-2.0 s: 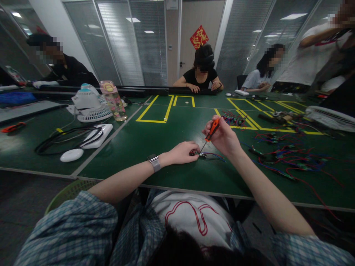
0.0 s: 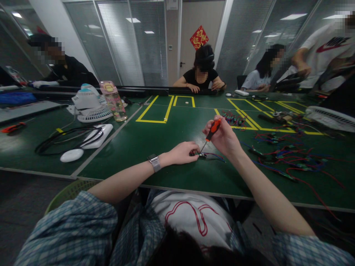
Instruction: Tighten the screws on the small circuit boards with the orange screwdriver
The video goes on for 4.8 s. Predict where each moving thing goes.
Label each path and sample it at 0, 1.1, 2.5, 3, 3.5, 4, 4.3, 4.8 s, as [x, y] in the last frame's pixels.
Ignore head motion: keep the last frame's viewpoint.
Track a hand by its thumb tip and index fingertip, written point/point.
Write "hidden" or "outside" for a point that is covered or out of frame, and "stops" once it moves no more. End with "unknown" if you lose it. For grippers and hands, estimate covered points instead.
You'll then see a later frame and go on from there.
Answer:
right hand: [221, 118]/[216, 120] [221, 118]/[216, 120] [219, 118]/[217, 118] [215, 122]/[214, 119] [213, 126]/[217, 119] [220, 120]/[218, 120] stops

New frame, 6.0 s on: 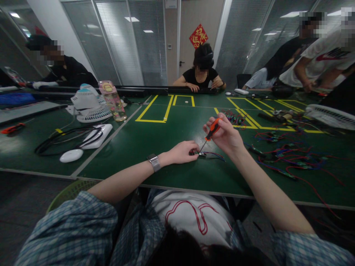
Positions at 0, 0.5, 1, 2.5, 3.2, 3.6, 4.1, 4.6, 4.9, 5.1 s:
right hand: [217, 121]/[221, 119] [219, 118]/[219, 117] [220, 117]/[219, 118] [220, 117]/[218, 118] [221, 116]/[218, 118] [220, 117]/[219, 119] [220, 115]/[217, 117] [220, 117]/[218, 119] [220, 115]/[216, 116] [221, 114]/[216, 119]

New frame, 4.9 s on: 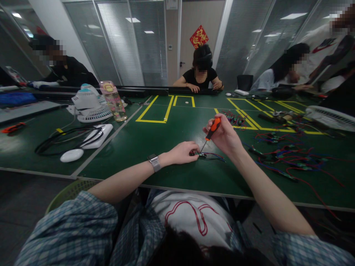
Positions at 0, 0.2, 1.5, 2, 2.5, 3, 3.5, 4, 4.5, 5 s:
right hand: [221, 116]/[217, 117] [221, 115]/[216, 120] [219, 119]/[214, 117] [217, 122]/[217, 120] [217, 118]/[212, 115] stops

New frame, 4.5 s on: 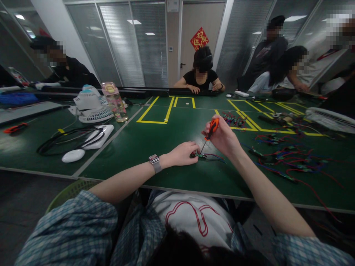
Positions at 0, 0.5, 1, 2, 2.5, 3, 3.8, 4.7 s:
right hand: [219, 118]/[214, 120] [219, 119]/[213, 119] [219, 119]/[213, 119] [218, 121]/[215, 117] [215, 122]/[213, 116] [211, 125]/[209, 116] [214, 122]/[212, 114] [220, 118]/[219, 111]

